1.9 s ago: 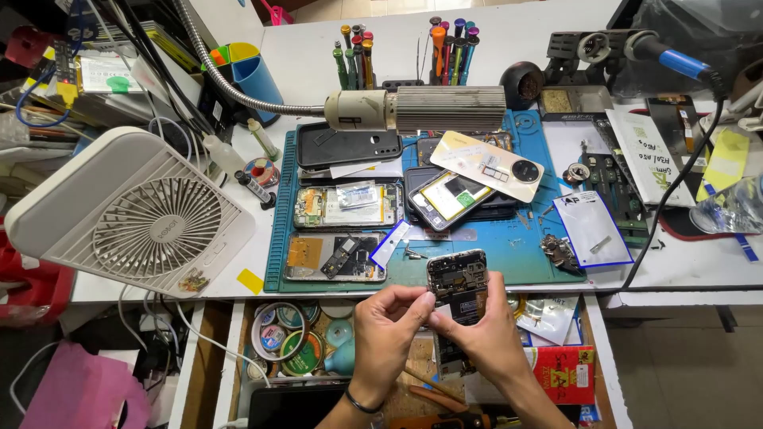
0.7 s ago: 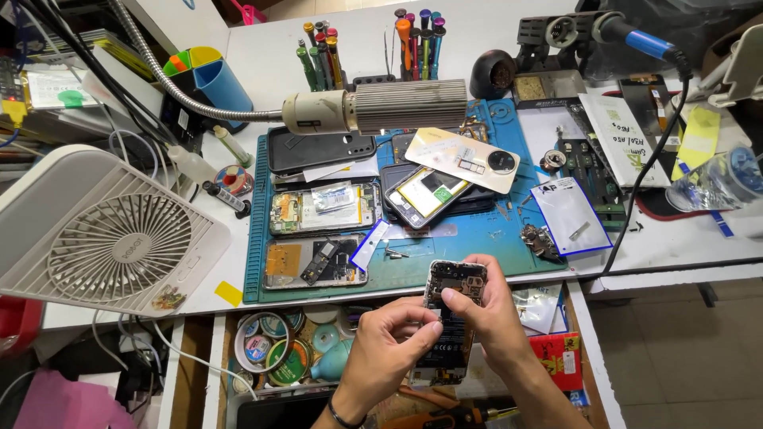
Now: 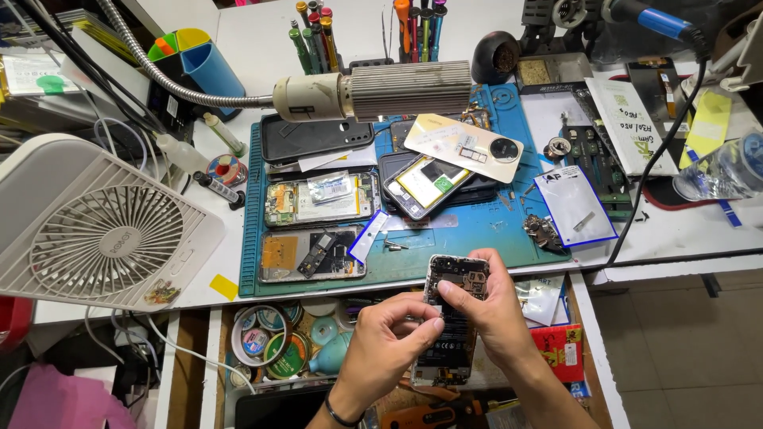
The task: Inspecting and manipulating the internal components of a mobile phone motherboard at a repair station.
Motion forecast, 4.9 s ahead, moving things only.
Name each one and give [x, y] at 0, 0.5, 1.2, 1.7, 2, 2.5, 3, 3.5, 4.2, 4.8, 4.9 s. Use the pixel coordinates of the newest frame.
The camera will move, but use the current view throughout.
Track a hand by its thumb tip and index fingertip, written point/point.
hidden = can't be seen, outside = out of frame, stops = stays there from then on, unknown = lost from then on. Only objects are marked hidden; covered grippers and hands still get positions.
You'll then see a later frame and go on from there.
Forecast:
opened smartphone with exposed motherboard and black battery: [451, 318] [451, 319] [431, 312] [521, 250] [515, 250] [462, 280] [430, 315] [422, 315] stops
left hand: [440, 324]/[439, 326] [440, 325]/[441, 324] [418, 307]/[418, 312] [399, 284]/[400, 283] [433, 269]/[422, 266] [395, 286]/[387, 260] [402, 289]/[399, 275] [394, 285]/[391, 276] stops
right hand: [443, 285]/[465, 269] [443, 287]/[466, 269] [428, 320]/[422, 291] [523, 252]/[510, 231] [521, 258]/[520, 243] [457, 289]/[446, 298] [416, 321]/[410, 295] [411, 325]/[408, 300] [405, 329]/[402, 313] stops

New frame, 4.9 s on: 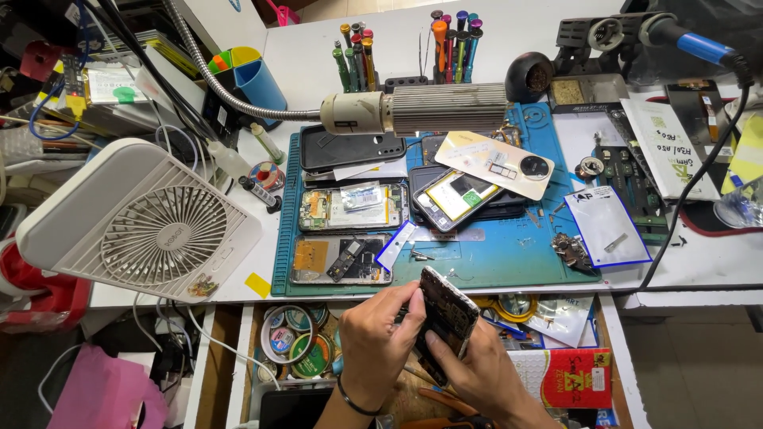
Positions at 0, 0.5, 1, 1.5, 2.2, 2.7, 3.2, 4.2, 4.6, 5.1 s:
opened smartphone with exposed motherboard and black battery: [444, 324] [445, 328] [461, 332] [551, 289] [527, 286] [532, 286] [470, 310] [475, 302] [463, 312] [469, 299]
tiny thin silver phone part: hidden hidden hidden hidden hidden hidden [436, 322] [442, 318] [444, 313] [446, 308]
left hand: [419, 293]/[420, 284] [418, 293]/[421, 284] [391, 292]/[400, 270] [442, 293]/[440, 276] [441, 277]/[436, 285] [447, 274]/[443, 282] [441, 330]/[427, 318] [431, 315]/[433, 313] [448, 311]/[456, 315] [437, 306]/[434, 280]
right hand: [427, 338]/[427, 325] [430, 336]/[424, 325] [460, 335]/[453, 310] [564, 286]/[542, 238] [537, 287]/[524, 263] [539, 285]/[530, 269] [466, 312]/[460, 292] [479, 305]/[462, 310] [466, 316]/[456, 327] [453, 320]/[446, 320]

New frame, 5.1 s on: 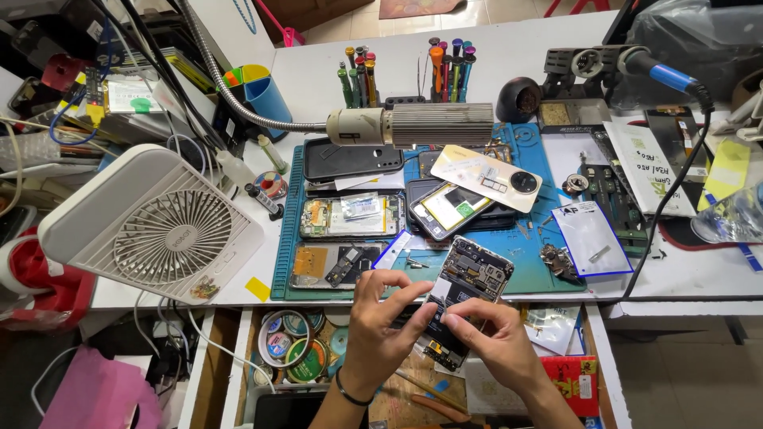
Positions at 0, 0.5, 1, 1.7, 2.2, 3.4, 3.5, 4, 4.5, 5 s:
opened smartphone with exposed motherboard and black battery: [463, 303] [457, 309] [452, 317] [455, 315] [454, 316] stops
left hand: [432, 306]/[429, 281] [435, 311]/[435, 310] [444, 321]/[444, 318] [444, 320]/[448, 315] [449, 324]/[453, 319] [450, 324]/[454, 319] [450, 325]/[454, 320] [450, 324]/[457, 318] [451, 324]/[456, 318] [439, 314]/[437, 312]
right hand: [447, 322]/[440, 322] [445, 325]/[439, 333] [455, 322]/[445, 338] [453, 325]/[448, 331] [459, 326]/[453, 334] [460, 324]/[452, 332] [460, 324]/[450, 333] [459, 323]/[450, 332] [460, 323]/[450, 333] [465, 334]/[442, 323]

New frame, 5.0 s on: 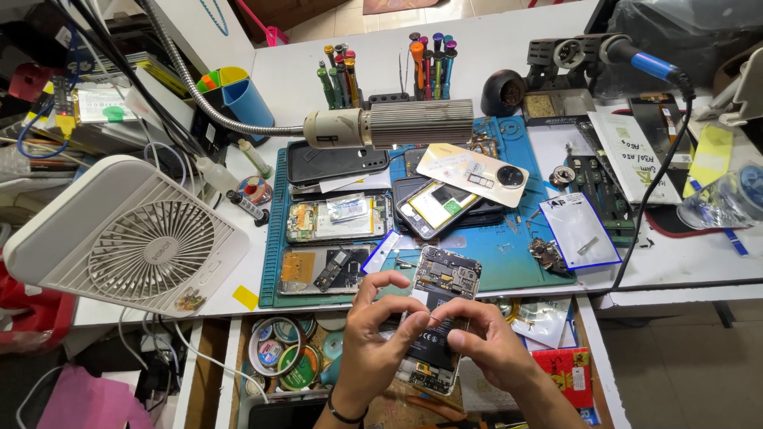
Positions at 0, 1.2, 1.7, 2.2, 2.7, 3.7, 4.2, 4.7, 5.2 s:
left hand: [427, 316]/[425, 314] [432, 319]/[434, 316] [429, 316]/[431, 314] [429, 318]/[434, 311] [437, 330]/[441, 326] stops
right hand: [454, 334]/[432, 324] [435, 328]/[433, 332] [443, 323]/[434, 332] [441, 323]/[437, 337] [446, 328]/[447, 345] stops

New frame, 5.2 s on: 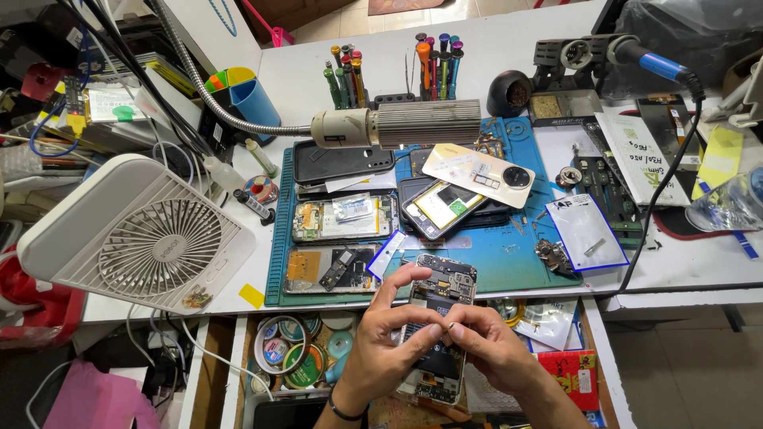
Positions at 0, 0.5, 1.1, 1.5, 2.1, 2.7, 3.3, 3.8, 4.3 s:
opened smartphone with exposed motherboard and black battery: [438, 327] [438, 327] [437, 327] [437, 327] [437, 327] [439, 322] [442, 315] [445, 311] [449, 309]
left hand: [441, 326]/[446, 326] [441, 327]/[446, 324] [439, 327]/[444, 326] [439, 326]/[443, 324] [438, 327]/[440, 328] [431, 318]/[435, 324] [437, 317]/[433, 318] [437, 316]/[433, 318] [423, 310]/[419, 303]
right hand: [451, 328]/[447, 341] [452, 328]/[447, 341] [452, 327]/[447, 340] [452, 327]/[446, 340] [451, 328]/[450, 340] [446, 322]/[439, 328] [443, 318]/[446, 334] stops

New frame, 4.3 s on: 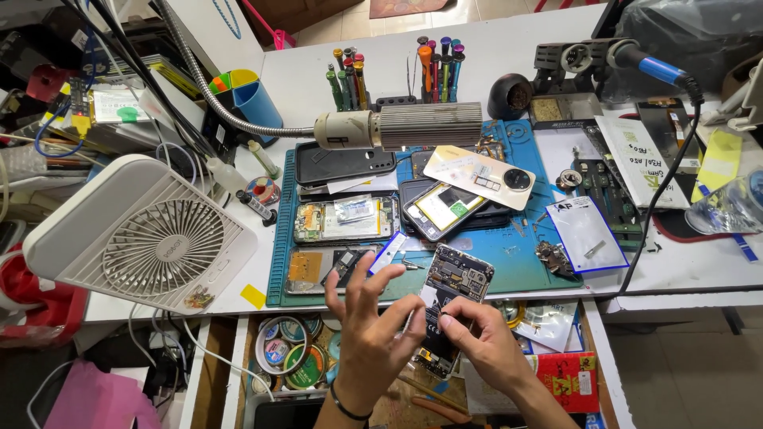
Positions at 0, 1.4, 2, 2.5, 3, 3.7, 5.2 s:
opened smartphone with exposed motherboard and black battery: [449, 311] [469, 296] [438, 327] [437, 335] [441, 328] [461, 302] [456, 307]
tiny thin silver phone part: [435, 302] [475, 290] [441, 323] [439, 328] [403, 287] hidden [401, 287]
left hand: [424, 312]/[419, 305] [387, 294]/[389, 275] [428, 326]/[436, 314] [431, 324]/[433, 322] [411, 310]/[406, 302] [432, 328]/[428, 330] [420, 312]/[420, 320]
right hand: [441, 319]/[441, 336] [477, 303]/[475, 314] [444, 335]/[448, 349] [447, 341]/[455, 356] [469, 322]/[451, 338] [457, 317]/[454, 313] [460, 317]/[449, 299]

